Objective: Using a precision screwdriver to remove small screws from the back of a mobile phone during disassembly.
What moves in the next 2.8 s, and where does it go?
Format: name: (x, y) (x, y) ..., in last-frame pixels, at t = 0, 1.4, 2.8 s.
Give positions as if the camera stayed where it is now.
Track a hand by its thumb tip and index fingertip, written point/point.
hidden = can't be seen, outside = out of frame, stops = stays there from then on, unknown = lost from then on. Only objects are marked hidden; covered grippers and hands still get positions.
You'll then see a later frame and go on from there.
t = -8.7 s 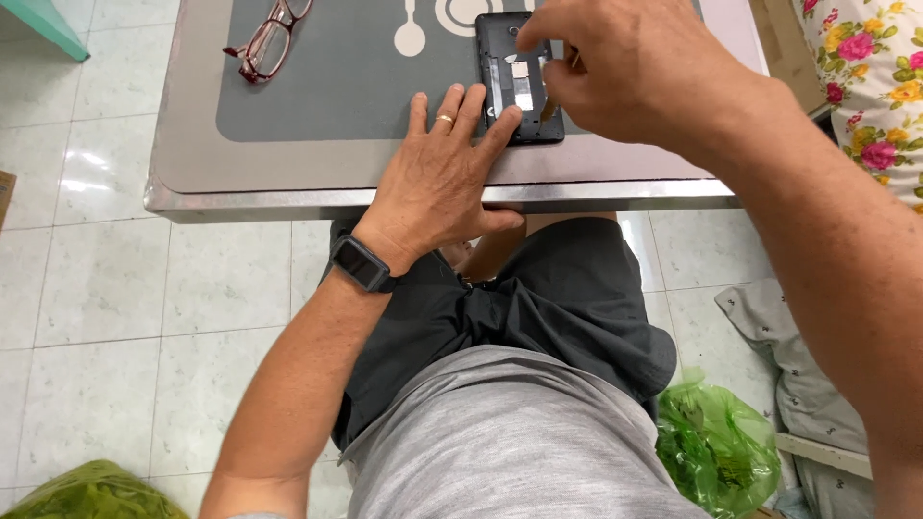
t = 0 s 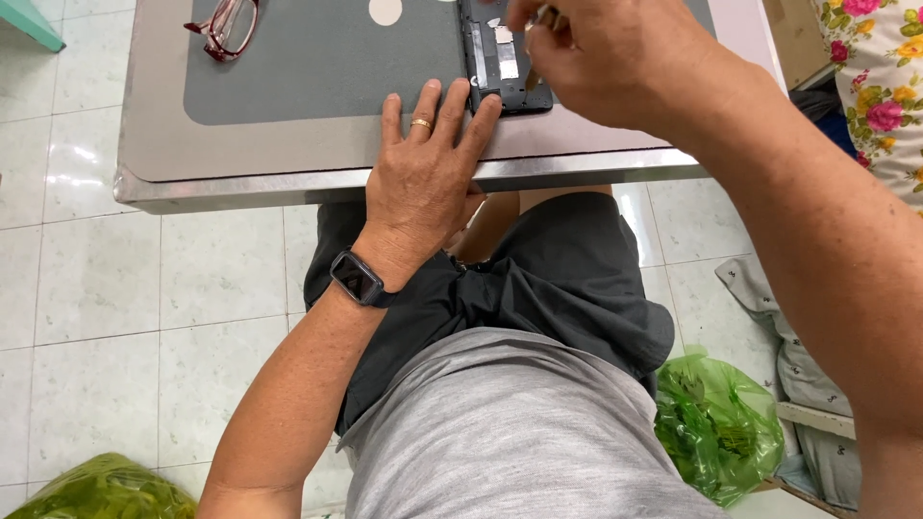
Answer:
right hand: (540, 27)/(523, 24) (514, 39)/(541, 51) (549, 26)/(551, 15)

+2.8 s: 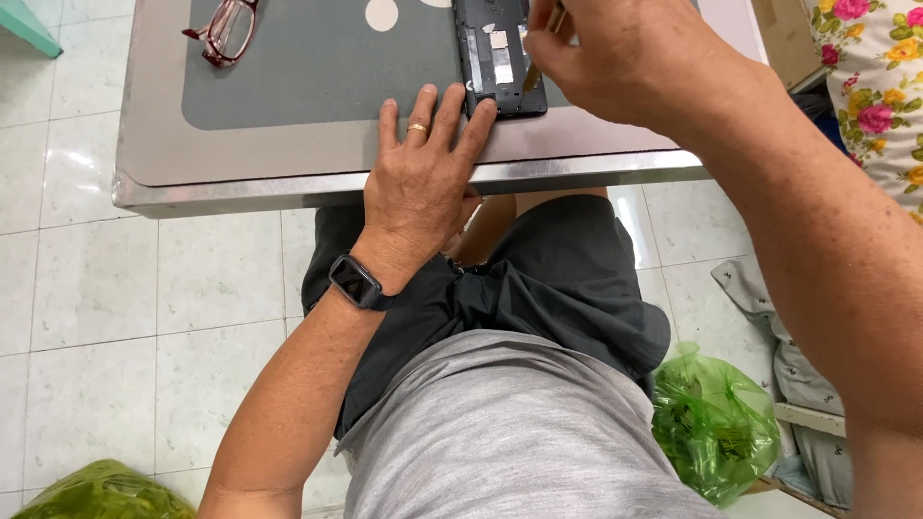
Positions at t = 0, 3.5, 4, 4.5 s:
left hand: (471, 194)/(490, 105) (461, 184)/(489, 105) (456, 178)/(489, 105) (455, 177)/(489, 104)
right hand: (542, 32)/(544, 22) (492, 123)/(556, 12) (533, 52)/(497, 9) unknown

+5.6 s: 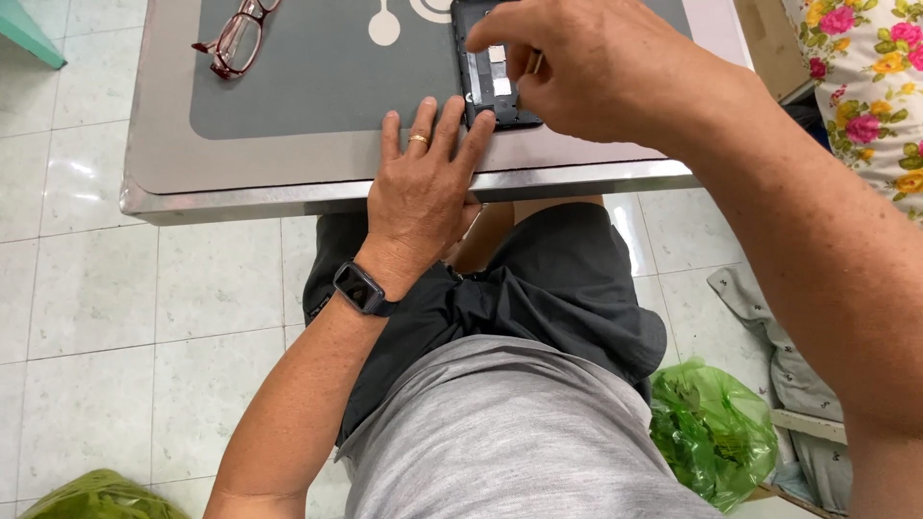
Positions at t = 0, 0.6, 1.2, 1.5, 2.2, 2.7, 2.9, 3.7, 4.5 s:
left hand: (453, 185)/(487, 116) (459, 189)/(488, 116) (456, 186)/(488, 116) (457, 187)/(488, 116) (489, 210)/(486, 126) (449, 23)/outside (476, 38)/outside (475, 55)/(441, 3) (466, 54)/(440, 11)
right hand: (528, 62)/(482, 42) (536, 60)/(529, 67) (531, 63)/(498, 33) (511, 58)/(506, 29) (538, 61)/(490, 36) (550, 82)/(508, 50) (528, 76)/(511, 35) (526, 92)/(525, 96) (508, 92)/(559, 77)

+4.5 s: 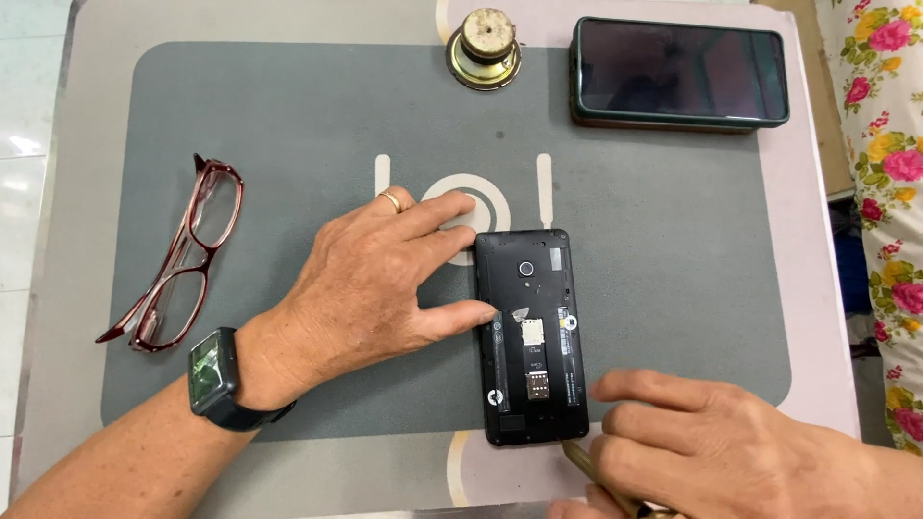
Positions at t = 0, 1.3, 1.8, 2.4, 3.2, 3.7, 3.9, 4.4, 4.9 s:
brass precision screwdriver: (609, 484) hidden hidden hidden (611, 481) (577, 462) (606, 482) (617, 195) (553, 215)
right hand: (558, 497)/(631, 479) (596, 490)/(568, 449) (598, 492)/(566, 445) (597, 507)/(548, 462) (567, 498)/(587, 447) (589, 493)/(575, 457) (564, 495)/(593, 459) (568, 177)/(607, 88) (519, 176)/(529, 135)

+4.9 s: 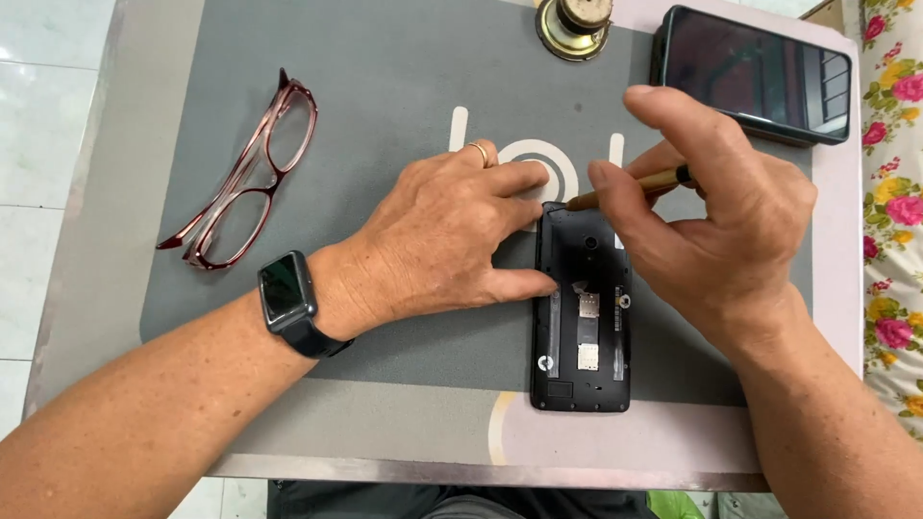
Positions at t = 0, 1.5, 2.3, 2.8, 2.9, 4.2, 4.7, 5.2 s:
brass precision screwdriver: (642, 186) (626, 173) (615, 162) (616, 166) (598, 184) (611, 184) hidden hidden
left hand: (552, 289)/(517, 225) (551, 312)/(548, 245) (559, 296)/(554, 258) (558, 301)/(553, 256) (556, 301)/(551, 257) (551, 297)/(553, 258) stops
right hand: (608, 144)/(642, 99) (596, 161)/(604, 125) (575, 156)/(575, 114) (597, 168)/(575, 130) (602, 187)/(557, 148) (572, 151)/(575, 128) (610, 154)/(572, 128) (593, 170)/(561, 145)

